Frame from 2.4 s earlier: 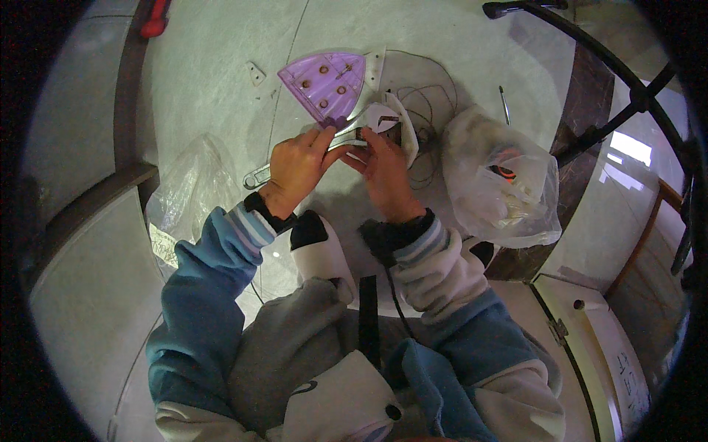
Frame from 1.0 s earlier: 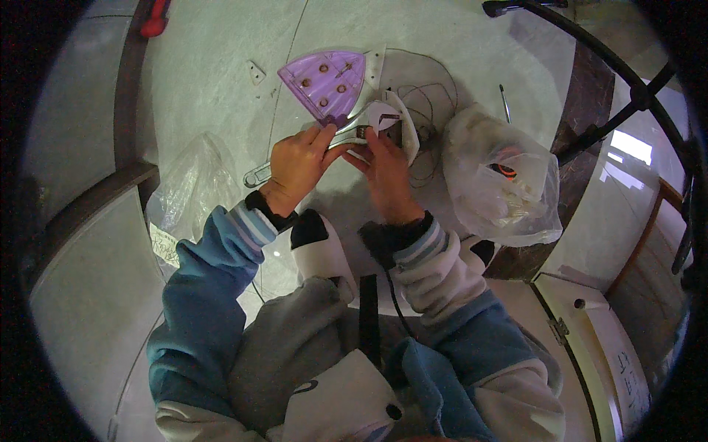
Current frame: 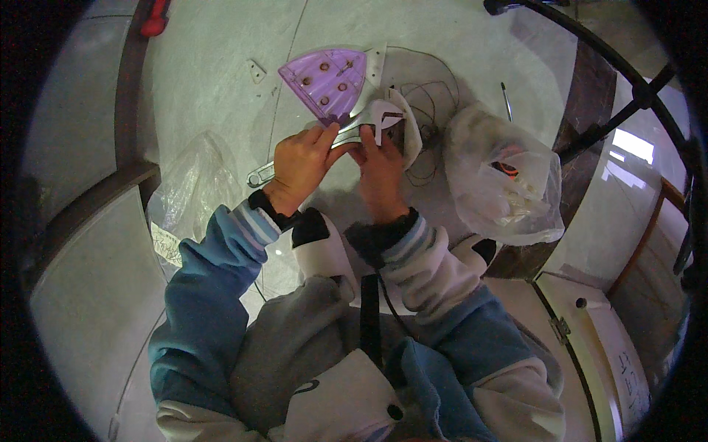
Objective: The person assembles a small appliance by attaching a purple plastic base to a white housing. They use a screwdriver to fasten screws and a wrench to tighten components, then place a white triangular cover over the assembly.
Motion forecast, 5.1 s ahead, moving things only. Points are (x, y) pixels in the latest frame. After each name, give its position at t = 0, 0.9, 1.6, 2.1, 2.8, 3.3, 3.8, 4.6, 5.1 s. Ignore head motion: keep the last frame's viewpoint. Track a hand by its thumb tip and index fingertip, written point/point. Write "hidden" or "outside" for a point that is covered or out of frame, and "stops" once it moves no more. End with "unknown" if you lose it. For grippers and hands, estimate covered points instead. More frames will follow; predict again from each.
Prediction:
silver adjustable wrench: (338, 136) (334, 137) (333, 137) (331, 135) (310, 131) (315, 130) (328, 133) (348, 151) (356, 154)
white triangular appliance housing: (409, 128) (395, 132) (394, 130) (392, 131) (368, 127) (372, 127) (389, 131) (407, 154) (417, 160)
black-handled screwdriver: (510, 114) (510, 114) (557, 130) (451, 177) (446, 161) (431, 171) (439, 176) (450, 214) (444, 240)
left hand: (344, 149)/(335, 125) (340, 145)/(330, 129) (339, 146)/(328, 129) (336, 146)/(326, 128) (313, 143)/(307, 125) (316, 139)/(312, 120) (327, 141)/(326, 120) (347, 160)/(346, 137) (359, 166)/(354, 143)
right hand: (365, 128)/(361, 124) (571, 161)/(566, 149) (548, 135)/(548, 134) (459, 194)/(463, 179) (455, 185)/(463, 165) (444, 192)/(447, 177) (450, 207)/(459, 184) (459, 245)/(465, 217) (448, 267)/(456, 242)

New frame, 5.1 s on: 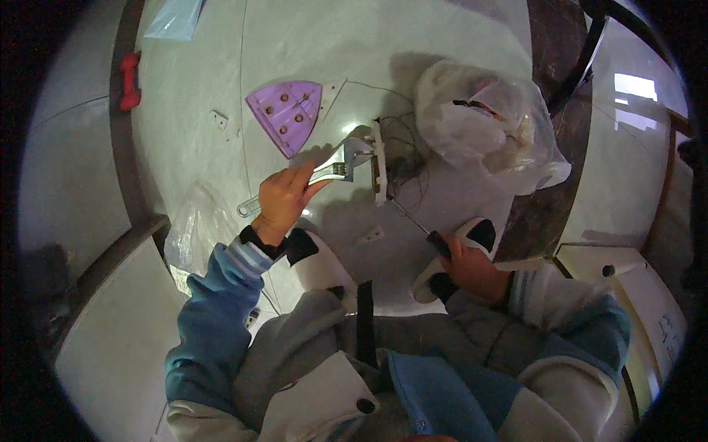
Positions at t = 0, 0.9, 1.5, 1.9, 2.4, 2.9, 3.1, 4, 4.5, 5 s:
silver adjustable wrench: (319, 172) (325, 183) (327, 178) (308, 183) (313, 183) (314, 180) (317, 182) (313, 193) (312, 197) (298, 191)
white triangular appliance housing: (379, 162) (382, 173) (380, 171) (366, 171) (373, 171) (374, 171) (374, 172) (376, 164) (379, 164) (354, 148)
black-handled screwdriver: (431, 235) (415, 250) (415, 247) (413, 243) (417, 243) (418, 242) (418, 242) (410, 237) (407, 240) (443, 199)
left hand: (324, 183)/(313, 163) (332, 191)/(320, 176) (332, 187)/(323, 168) (314, 190)/(304, 174) (331, 192)/(315, 172) (335, 185)/(325, 163) (339, 192)/(334, 173) (367, 188)/(353, 170) (368, 182)/(357, 171) (343, 169)/(329, 165)
right hand: (441, 262)/(445, 235) (415, 275)/(417, 258) (418, 271)/(424, 257) (416, 268)/(424, 246) (422, 266)/(428, 245) (423, 265)/(428, 244) (423, 265)/(430, 243) (418, 259)/(425, 238) (415, 264)/(417, 247) (453, 223)/(455, 198)

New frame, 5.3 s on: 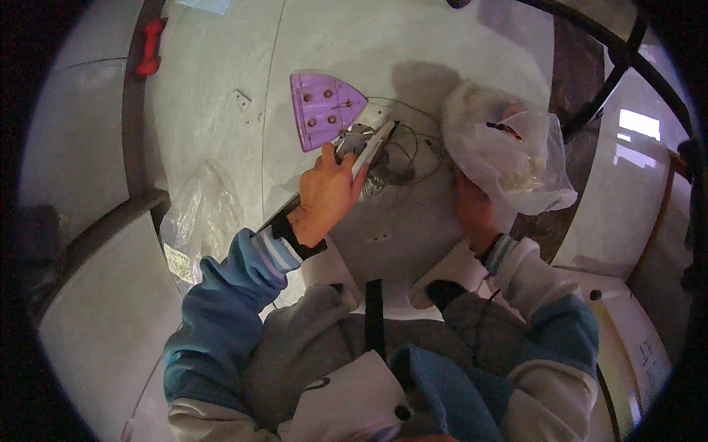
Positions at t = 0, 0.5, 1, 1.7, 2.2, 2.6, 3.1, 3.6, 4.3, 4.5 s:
silver adjustable wrench: (316, 182) (320, 177) (318, 162) (305, 163) (304, 160) (306, 154) (303, 147) stops
left hand: (362, 169)/(350, 159) (364, 170)/(349, 161) (361, 176)/(338, 155) (367, 178)/(348, 150) (358, 175)/(345, 146) (351, 165)/(344, 142) (354, 152)/(344, 139) (354, 146)/(346, 137) (357, 147)/(353, 134) (359, 147)/(366, 125)
right hand: (450, 196)/(458, 170) (342, 184)/(373, 148) (358, 187)/(388, 144) (362, 188)/(388, 139) (362, 188)/(388, 140) (362, 189)/(386, 142) (359, 191)/(388, 143) (361, 186)/(388, 141) stops

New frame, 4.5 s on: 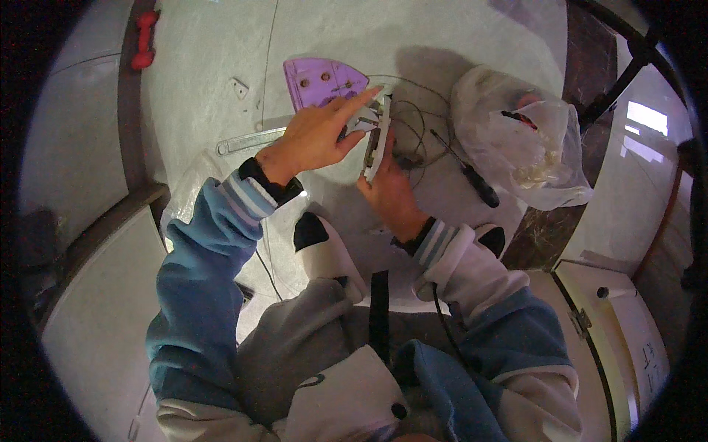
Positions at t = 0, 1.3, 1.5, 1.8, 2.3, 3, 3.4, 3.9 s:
silver adjustable wrench: (304, 129) (304, 140) (300, 138) (295, 146) (316, 123) (317, 121) (310, 120) (305, 120)
white triangular appliance housing: (378, 138) (376, 138) (377, 136) (369, 135) (358, 122) (357, 119) (356, 118) (349, 120)
black-handled screwdriver: (466, 168) (466, 168) (466, 168) (466, 168) (466, 168) (465, 163) (465, 170) (481, 183)
left hand: (362, 134)/(370, 110) (375, 167)/(372, 114) (374, 171)/(374, 116) (371, 168)/(373, 108) (366, 149)/(356, 90) (356, 145)/(356, 89) (348, 149)/(353, 92) (332, 151)/(349, 95)
right hand: (361, 172)/(393, 128) (356, 179)/(388, 128) (357, 185)/(384, 137) (359, 175)/(382, 124) (357, 160)/(370, 102) (458, 185)/(457, 165) (471, 195)/(478, 168) (498, 222)/(500, 190)

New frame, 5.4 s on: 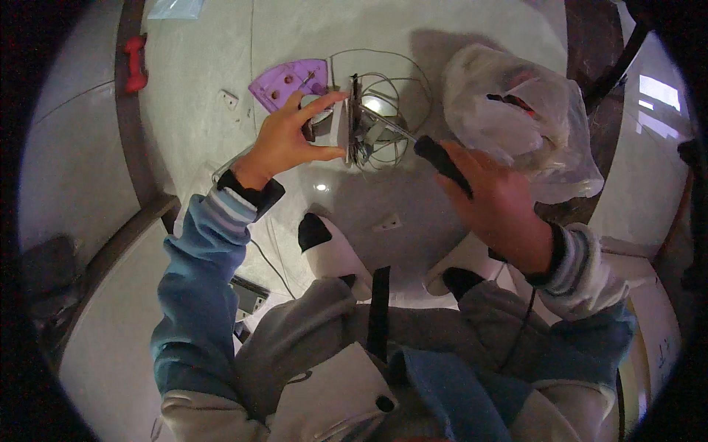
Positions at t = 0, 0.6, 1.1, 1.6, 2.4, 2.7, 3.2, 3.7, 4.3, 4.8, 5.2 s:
white triangular appliance housing: (345, 123) (344, 122) (348, 123) (347, 122) (346, 123) (344, 124) (347, 124) (349, 124) (346, 124) (340, 127) (331, 127)
black-handled screwdriver: (419, 144) (419, 148) (408, 152) (452, 159) (398, 166) (404, 167) (391, 171) (392, 169) (411, 140) (424, 124) (423, 123)
left hand: (338, 152)/(344, 95) (340, 154)/(345, 96) (344, 156)/(347, 96) (340, 154)/(343, 96) (344, 157)/(346, 97) (342, 155)/(343, 96) (345, 155)/(346, 96) (347, 155)/(348, 95) (341, 157)/(345, 98) (334, 159)/(343, 98) (319, 159)/(334, 100)
right hand: (449, 185)/(448, 148) (446, 192)/(446, 155) (432, 187)/(435, 152) (459, 190)/(458, 149) (404, 180)/(388, 143) (408, 192)/(398, 146) (394, 185)/(386, 143) (395, 182)/(388, 138) (424, 155)/(394, 127) (429, 136)/(427, 114) (416, 142)/(416, 119)

